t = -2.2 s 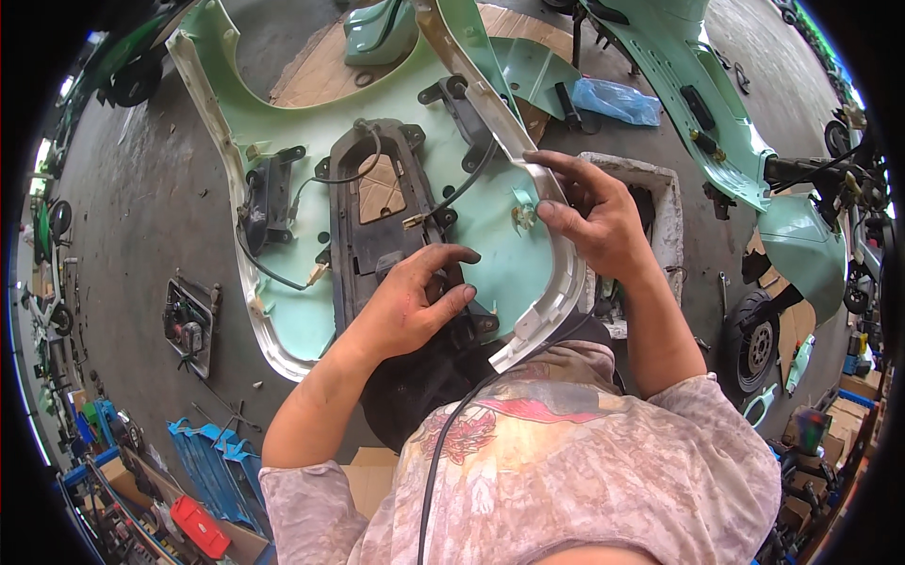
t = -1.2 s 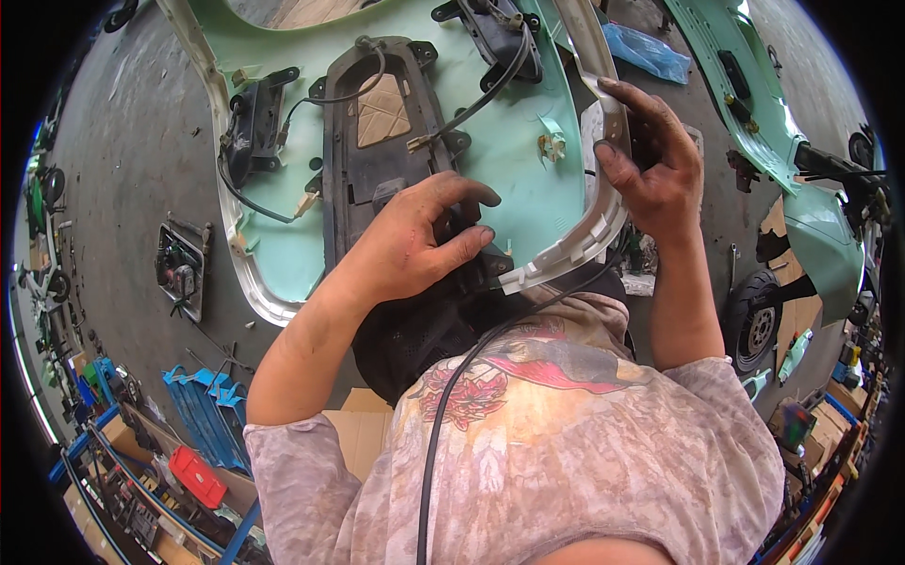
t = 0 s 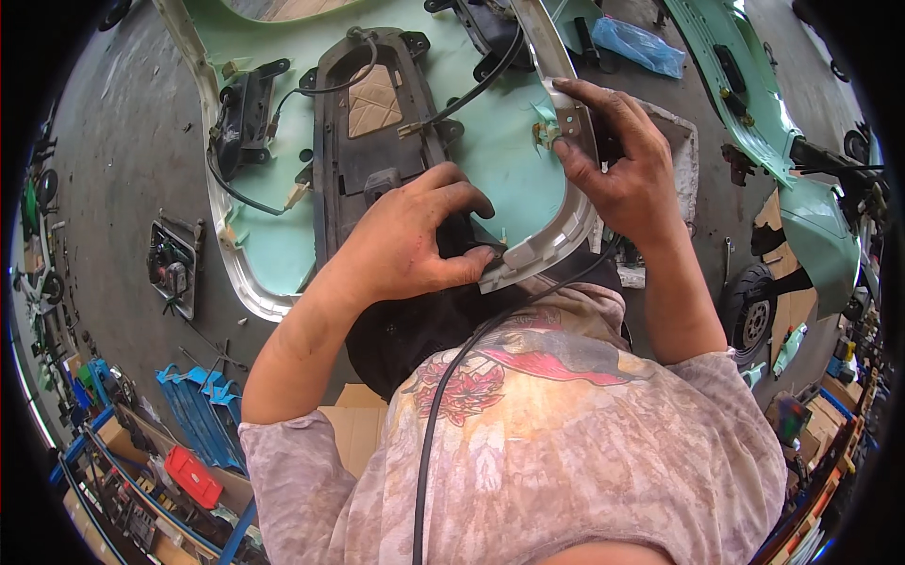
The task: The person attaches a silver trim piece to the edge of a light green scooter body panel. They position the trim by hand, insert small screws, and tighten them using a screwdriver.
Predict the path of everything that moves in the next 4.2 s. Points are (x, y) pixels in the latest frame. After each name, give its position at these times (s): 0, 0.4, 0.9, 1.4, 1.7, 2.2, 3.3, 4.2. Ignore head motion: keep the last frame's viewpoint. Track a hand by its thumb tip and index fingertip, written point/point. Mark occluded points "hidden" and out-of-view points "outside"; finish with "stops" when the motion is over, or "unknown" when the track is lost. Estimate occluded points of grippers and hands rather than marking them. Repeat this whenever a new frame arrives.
light green scooter body panel: (372, 105) (374, 101) (375, 97) (378, 89) (376, 89) (373, 90) (378, 100) (385, 90)
silver trim piece: (573, 124) (569, 128) (563, 125) (554, 114) (553, 110) (578, 111) (566, 123) (559, 117)
left hand: (485, 260)/(479, 215) (513, 280)/(473, 223) (514, 274)/(475, 224) (516, 267)/(477, 220) (514, 269)/(476, 221) (519, 272)/(479, 226) (502, 270)/(477, 218) (510, 264)/(476, 218)
right hand: (559, 148)/(563, 86) (558, 153)/(565, 97) (564, 150)/(564, 97) (559, 136)/(563, 86) (542, 132)/(563, 98) (563, 137)/(584, 112) (555, 147)/(543, 101) (583, 107)/(560, 77)

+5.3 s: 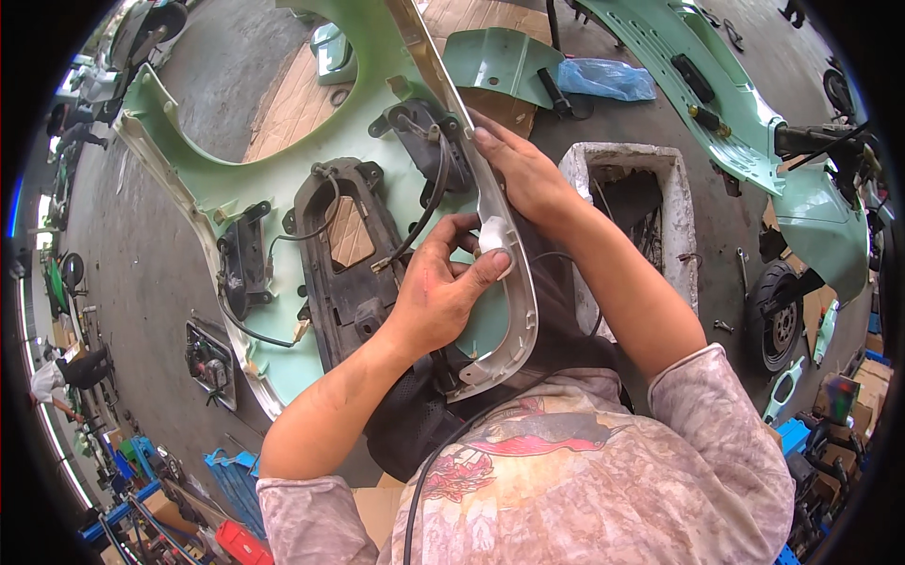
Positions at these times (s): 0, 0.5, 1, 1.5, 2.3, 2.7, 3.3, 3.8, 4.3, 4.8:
light green scooter body panel: (339, 219) (346, 228) (345, 237) (344, 245) (343, 245) (343, 247) (347, 258) (349, 263) (347, 258) (335, 261)
silver trim piece: (499, 226) (502, 239) (512, 236) (513, 214) (514, 230) (512, 235) (509, 231) (499, 219) (503, 211) (486, 206)
left hand: (507, 254)/(479, 223) (508, 260)/(465, 212) (476, 258)/(485, 204) (505, 248)/(500, 221) (492, 244)/(493, 234) (462, 235)/(476, 228) (469, 395)/(455, 330) (472, 375)/(450, 327) (479, 364)/(453, 322) (362, 291)/(430, 260)
right hand: (481, 133)/(465, 120) (478, 144)/(468, 120) (481, 142)/(477, 113) (503, 186)/(493, 170) (524, 220)/(515, 170) (518, 237)/(515, 177) (500, 272)/(499, 200) (496, 283)/(498, 190) (508, 258)/(503, 182) (491, 283)/(477, 253)

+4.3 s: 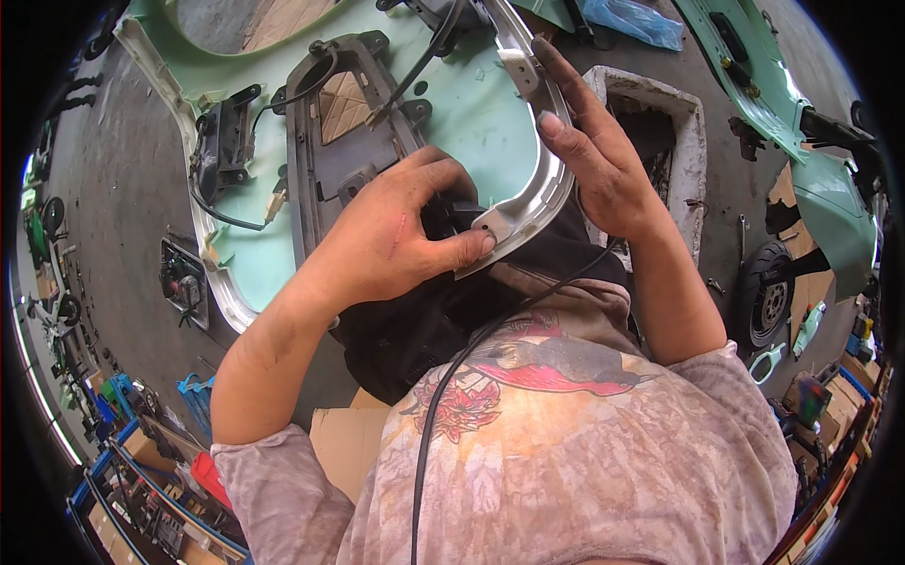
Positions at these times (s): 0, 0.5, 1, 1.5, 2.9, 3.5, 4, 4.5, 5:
light green scooter body panel: (344, 110) (330, 107) (321, 113) (342, 97) (336, 101) (365, 82) (369, 63) stops
silver trim piece: (537, 76) (524, 60) (532, 67) (541, 52) (514, 97) (486, 96) (441, 96) stops
left hand: (490, 249)/(459, 200) (360, 132)/(443, 123) (325, 99)/(440, 97) (361, 141)/(425, 90) (410, 176)/(386, 138) (422, 176)/(399, 133) (402, 177)/(374, 138) stops
right hand: (541, 123)/(536, 55) (528, 131)/(515, 95) (429, 180)/(427, 151) (450, 148)/(459, 125) (513, 23)/(498, 1) (668, 188)/(665, 187) (650, 229)/(652, 229) (648, 237)/(650, 237) (646, 227)/(653, 227)

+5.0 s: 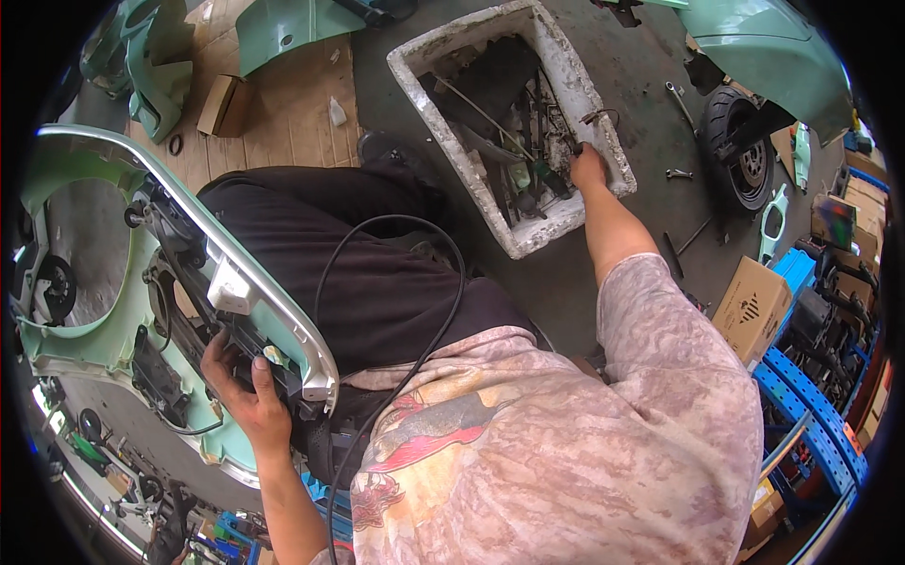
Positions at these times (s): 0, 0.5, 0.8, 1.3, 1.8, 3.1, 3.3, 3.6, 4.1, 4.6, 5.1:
light green scooter body panel: (177, 294) (180, 334) (186, 345) (189, 350) (193, 347) (186, 341) (182, 339) (182, 341) (176, 331) stops
silver trim piece: (240, 266) (256, 236) (249, 232) (240, 241) (228, 250) (215, 224) (216, 216) (226, 214) (216, 199) (213, 213) (209, 201)
long green-handled screwdriver: (518, 145) (518, 145) (518, 145) (518, 145) (518, 145) (518, 145) (518, 145) (518, 145) (518, 145) (529, 136) (531, 61)
small screw: hidden hidden hidden (336, 363) (316, 363) (299, 346) (296, 338) (295, 339) (300, 305) (289, 328) (294, 295)
left hand: (256, 359)/(224, 332) (277, 389)/(254, 341) (357, 413)/(285, 339) (356, 377)/(297, 333) (359, 367)/(301, 329) (341, 341)/(286, 310) (340, 340)/(286, 309) (339, 343)/(285, 310) (329, 324)/(273, 299) (320, 351)/(271, 311) (318, 322)/(268, 277)
right hand: (570, 156)/(578, 151) (577, 148)/(582, 141) (575, 132)/(582, 131) (365, 360)/(329, 361) (337, 362)/(319, 361) (320, 351)/(303, 340) (317, 340)/(299, 329) (318, 344)/(298, 333) (328, 246)/(327, 215) (552, 172)/(562, 152) (595, 161)/(596, 106)

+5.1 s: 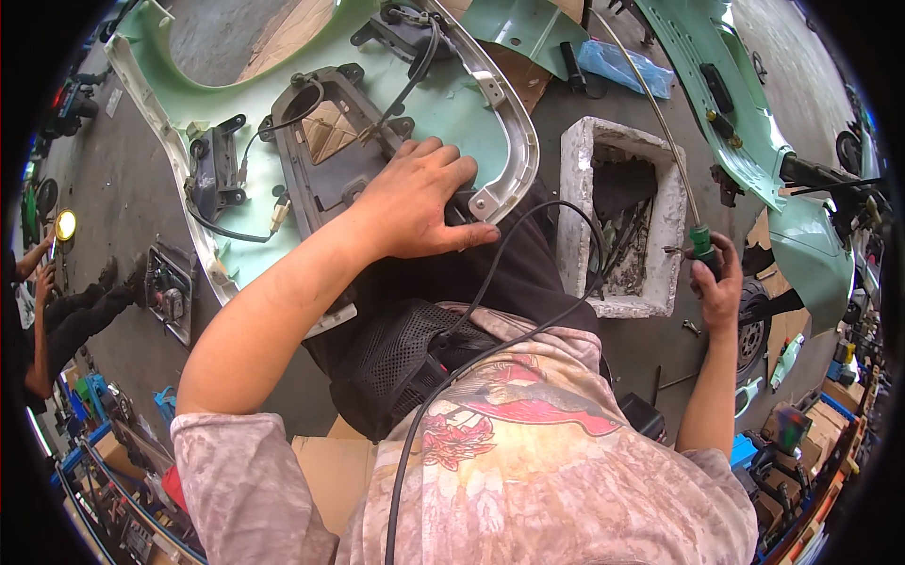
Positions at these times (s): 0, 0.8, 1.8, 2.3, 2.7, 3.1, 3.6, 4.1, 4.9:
light green scooter body panel: (325, 133) (308, 127) stops
silver trim piece: (501, 85) (472, 45) (471, 54) (472, 56) (471, 58) (475, 58) (470, 53) (471, 57) (472, 63)
long green-handled screwdriver: (689, 191) (699, 217) (707, 115) (707, 158) (707, 152) (714, 159) (716, 173) (715, 166) (708, 167)
small screw: (481, 202) (479, 140) (467, 146) hidden hidden hidden hidden hidden hidden
left hand: (489, 235)/(463, 173) (498, 163)/(457, 117) (494, 162)/(466, 127) (477, 155)/(457, 126) (475, 155)/(454, 131) (476, 155)/(454, 130) (473, 152)/(452, 129) (469, 154)/(450, 132) (473, 157)/(454, 137)
right hand: (693, 265)/(704, 237) (781, 324)/(795, 262) (821, 139)/(804, 111) (835, 245)/(808, 171) (857, 165)/(834, 142) (839, 194)/(829, 156) (834, 256)/(844, 193) (814, 255)/(822, 206) (817, 235)/(821, 190)

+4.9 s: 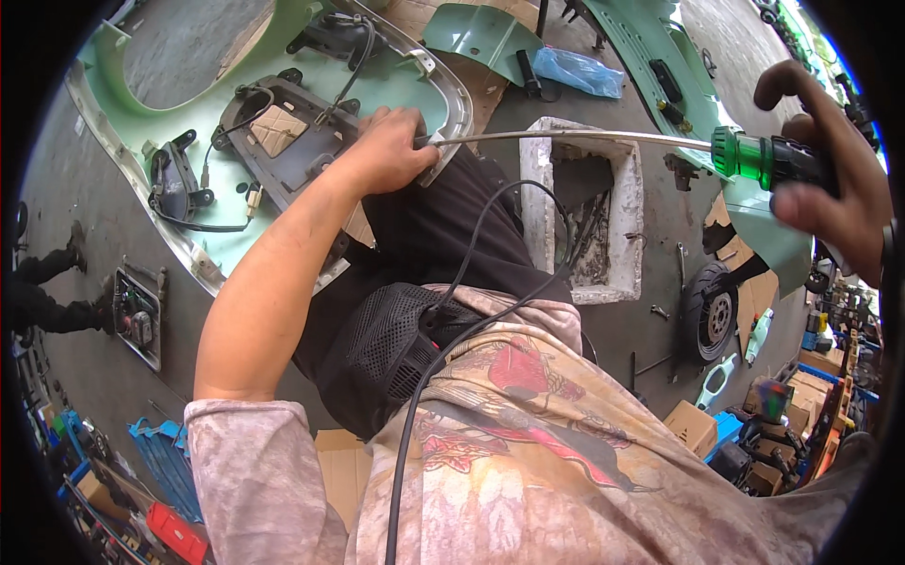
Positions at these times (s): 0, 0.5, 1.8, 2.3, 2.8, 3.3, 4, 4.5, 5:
light green scooter body panel: (274, 127) (279, 125) (263, 135) (266, 132) (259, 138) (267, 133) (269, 124) (289, 40) (227, 26)
silver trim piece: (431, 61) (438, 62) (430, 74) (436, 73) (430, 74) (440, 73) (442, 52) (272, 1) (138, 21)
long green-handled screwdriver: (662, 138) (661, 139) (655, 205) (648, 199) (650, 218) (653, 224) (681, 139) (586, 250) (588, 234)
left hand: (434, 151)/(414, 134) (433, 157)/(417, 135) (450, 173)/(424, 148) (454, 176)/(426, 150) (452, 173)/(427, 149) (450, 175)/(422, 149) (454, 166)/(429, 144) (256, 75)/(264, 44) (141, 114)/(159, 67)
right hand: (773, 177)/(771, 140) (771, 168)/(768, 135) (754, 252)/(745, 229) (734, 219)/(738, 213) (730, 249)/(739, 233) (728, 251)/(723, 224) (724, 207)/(719, 192) (572, 278)/(581, 274) (566, 259)/(584, 243)

